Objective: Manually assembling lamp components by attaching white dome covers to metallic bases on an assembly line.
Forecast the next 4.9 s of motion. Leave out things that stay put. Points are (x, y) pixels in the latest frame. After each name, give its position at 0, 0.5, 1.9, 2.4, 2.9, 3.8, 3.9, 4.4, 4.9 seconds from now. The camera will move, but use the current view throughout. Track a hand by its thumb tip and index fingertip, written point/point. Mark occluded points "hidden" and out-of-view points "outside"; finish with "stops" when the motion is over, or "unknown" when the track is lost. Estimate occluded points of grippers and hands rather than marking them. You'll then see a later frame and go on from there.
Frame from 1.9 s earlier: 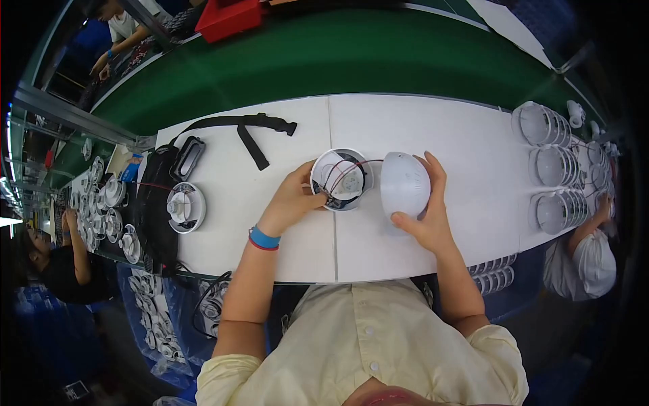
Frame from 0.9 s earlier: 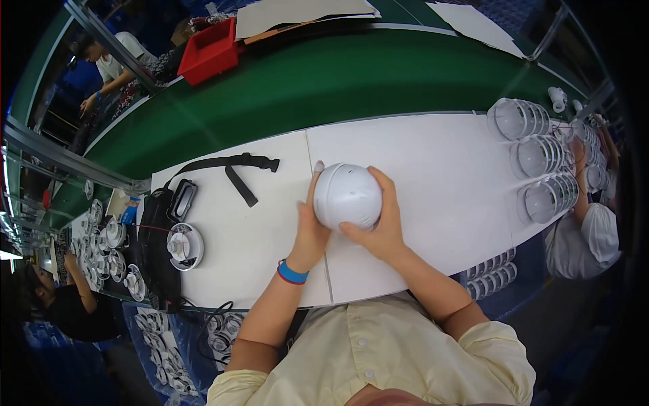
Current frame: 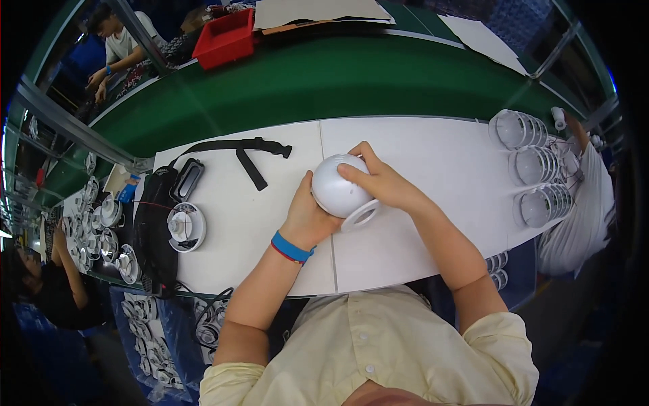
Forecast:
white dome cover: (343, 187) (366, 111) (483, 86) stops
round lamp base with wires: (186, 226) (186, 226) (366, 190) (377, 181) stops
white dome cover: (532, 208) (532, 208) (532, 208) (535, 204) (468, 202) (419, 218) stops
left hand: (310, 167)/(344, 163) (277, 199)/(266, 181) (430, 220)/(448, 205) (407, 207)/(436, 196) (398, 194)/(405, 195) (401, 194)/(399, 191) (401, 195)/(399, 192) (398, 195)/(397, 193) (399, 202)/(399, 199)
right hand: (342, 168)/(346, 157) (383, 91)/(379, 92) (371, 215)/(372, 187) (544, 202)/(551, 192) (472, 222)/(489, 183) (450, 223)/(413, 182) (448, 223)/(413, 182) (447, 223)/(411, 182) (443, 227)/(411, 185)

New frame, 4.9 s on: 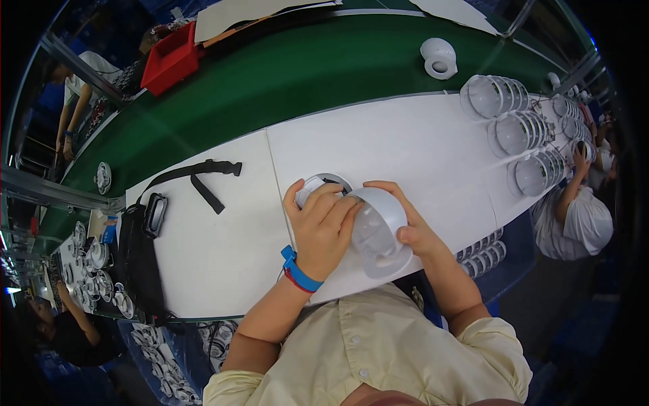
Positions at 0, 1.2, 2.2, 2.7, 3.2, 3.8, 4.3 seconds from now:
round lamp base with wires: (324, 186) (328, 194) (316, 182) (301, 182) (304, 190) (292, 207) (310, 160)
white dome cover: (377, 225) (400, 181) (386, 178) (326, 180) (333, 185) (305, 206) (324, 157)
left hand: (354, 207)/(352, 205) (334, 217)/(320, 183) (322, 206)/(315, 180) (323, 202)/(292, 170) (310, 213)/(304, 166) (278, 188)/(311, 170) (276, 183)/(298, 177)
right hand: (401, 234)/(369, 183) (352, 213)/(348, 189) (377, 219)/(406, 156) (324, 215)/(344, 147) (327, 222)/(345, 146) (319, 216)/(330, 165) (336, 124)/(331, 118)

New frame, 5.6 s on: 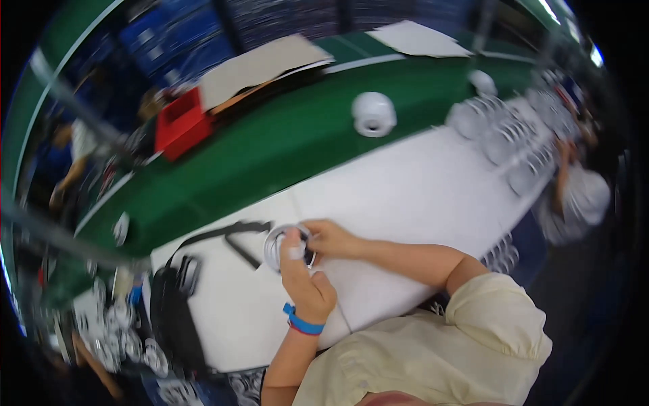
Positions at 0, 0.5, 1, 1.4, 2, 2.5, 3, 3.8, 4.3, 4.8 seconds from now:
round lamp base with wires: (287, 248) (310, 247) (310, 247) (310, 247) (310, 247) (310, 247) (323, 255) (310, 263) (314, 257) hidden
white dome cover: (497, 145) (497, 147) (436, 201) (376, 203) (366, 256) (366, 256) (369, 242) (331, 259) (331, 247) (344, 126)
left hand: (313, 264)/(295, 235) (343, 244)/(344, 222) (341, 238)/(335, 239) (340, 238)/(336, 241) (344, 243)/(340, 241) (322, 245)/(310, 235) (313, 272)/(299, 246) (290, 252)/(316, 227) (297, 235)/(326, 227) (300, 237)/(308, 228)
right hand: (308, 244)/(293, 234) (505, 143)/(500, 127) (445, 218)/(443, 178) (391, 199)/(371, 169) (388, 258)/(351, 221) (389, 265)/(352, 223) (377, 270)/(367, 212) (335, 289)/(346, 230) (336, 230)/(326, 217) (344, 107)/(376, 90)

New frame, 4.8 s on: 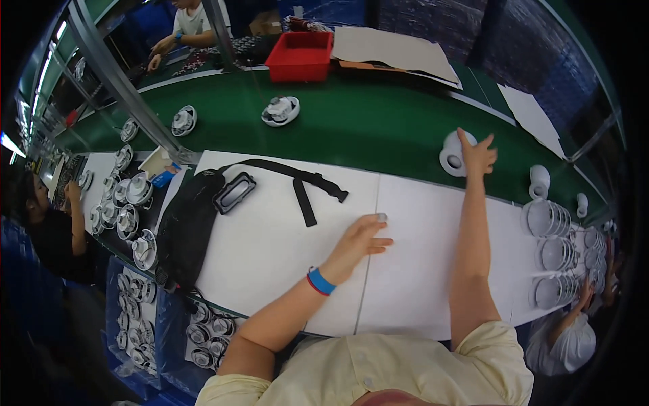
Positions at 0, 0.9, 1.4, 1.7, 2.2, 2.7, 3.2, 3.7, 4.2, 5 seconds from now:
white dome cover: (457, 152) (523, 182) stops
round lamp base with wires: (280, 111) (375, 231) (387, 236) (387, 236) (387, 236) (387, 236) (387, 236) (387, 250) (401, 252) (402, 246)
white dome cover: (546, 291) (546, 291) (549, 290) (518, 278) (481, 240) (437, 273) (451, 269) (451, 257) (464, 244) (464, 244)
left hand: (375, 222)/(381, 218) (318, 219)/(308, 177) (410, 249)/(422, 239) (418, 251)/(422, 245) (419, 251)/(418, 249) (416, 252)/(416, 247) (380, 235)/(374, 214) (369, 253)/(374, 234) (390, 273)/(381, 240) (395, 275)/(385, 233)
right hand: (462, 136)/(494, 141) (374, 231)/(364, 215) (558, 289)/(565, 280) (530, 278)/(537, 263) (486, 257)/(484, 217) (450, 286)/(428, 236) (447, 280)/(442, 235) (427, 280)/(451, 233) (412, 286)/(431, 276) (409, 268)/(413, 269)

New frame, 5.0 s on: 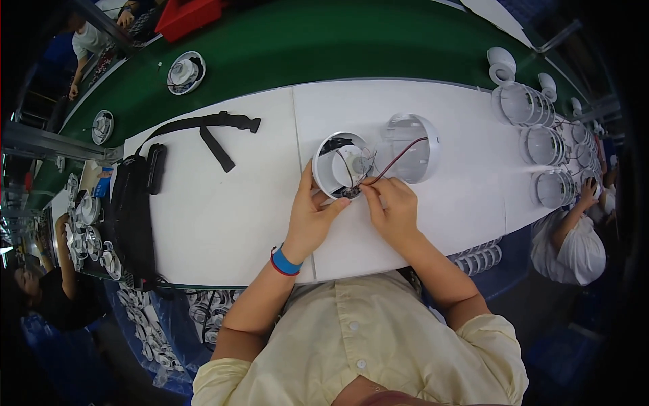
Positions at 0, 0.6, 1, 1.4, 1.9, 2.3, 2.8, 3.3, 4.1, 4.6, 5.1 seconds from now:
round lamp base with wires: (343, 165) (332, 157) (317, 133) (307, 143) (287, 169) (291, 170) (298, 177) hidden hidden hidden hidden
white dome cover: (411, 147) (411, 147) (372, 128) (335, 142) (301, 178) (295, 177) (295, 197) (345, 86) (476, 31) stops
round lamp base with wires: (186, 73) (186, 73) (186, 73) (186, 73) (186, 73) (186, 73) (186, 73) (186, 73) (284, 75) (306, 144) (306, 144)
white dome cover: (511, 104) (511, 104) (511, 104) (511, 104) (511, 104) (511, 104) (511, 104) (511, 104) (511, 104) (523, 104) (467, 135)
left hand: (347, 201)/(321, 156) (322, 181)/(310, 138) (321, 160)/(298, 121) (332, 177)/(309, 128) (270, 149)/(306, 126) (281, 140)/(319, 134) (284, 141)/(326, 140) (300, 140)/(315, 137) (282, 149)/(273, 126) (354, 180)/(374, 159) (348, 163)/(346, 168)
right hand: (363, 189)/(367, 189) (421, 179)/(428, 138) (361, 158)/(378, 98) (330, 172)/(371, 112) (312, 199)/(346, 132) (326, 161)/(333, 118) (324, 144)/(314, 128) (366, 74)/(374, 55) (307, 81)/(301, 78) (501, 86)/(508, 67) (475, 154)/(486, 117)

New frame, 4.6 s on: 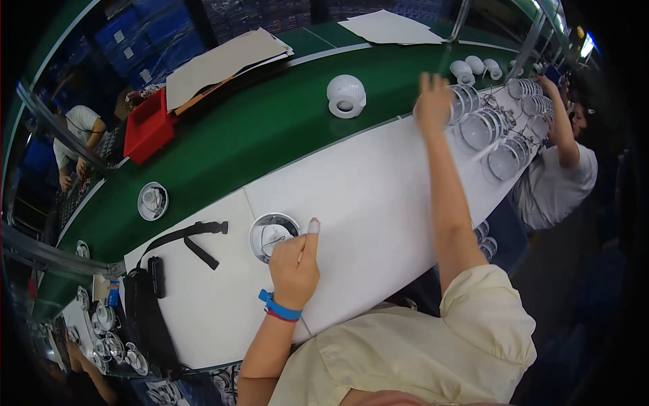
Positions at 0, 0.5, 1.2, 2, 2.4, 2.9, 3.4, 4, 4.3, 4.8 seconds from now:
round lamp base with wires: (274, 236) (274, 236) (274, 236) (274, 236) (274, 236) (270, 237) (268, 236) (253, 260) (253, 264) hidden
white dome cover: (442, 107) (396, 167) (320, 242) (318, 249) (308, 259) (318, 232) (290, 233) (270, 255) (267, 256) (328, 105)
left hand: (309, 246)/(315, 226) (299, 235)/(296, 240) (298, 230)/(291, 230) (294, 236)/(289, 238) (272, 247)/(255, 240) (265, 255)/(248, 230) (285, 255)/(260, 226) (233, 252)/(256, 226) (233, 248)/(262, 231) (263, 245)/(281, 237)
right hand: (415, 105)/(414, 84) (410, 179)/(404, 144) (344, 233)/(305, 207) (330, 239)/(300, 216) (321, 258)/(297, 217) (318, 255)/(315, 202) (292, 265)/(302, 207) (278, 275)/(280, 226) (269, 263)/(270, 219) (322, 90)/(339, 86)

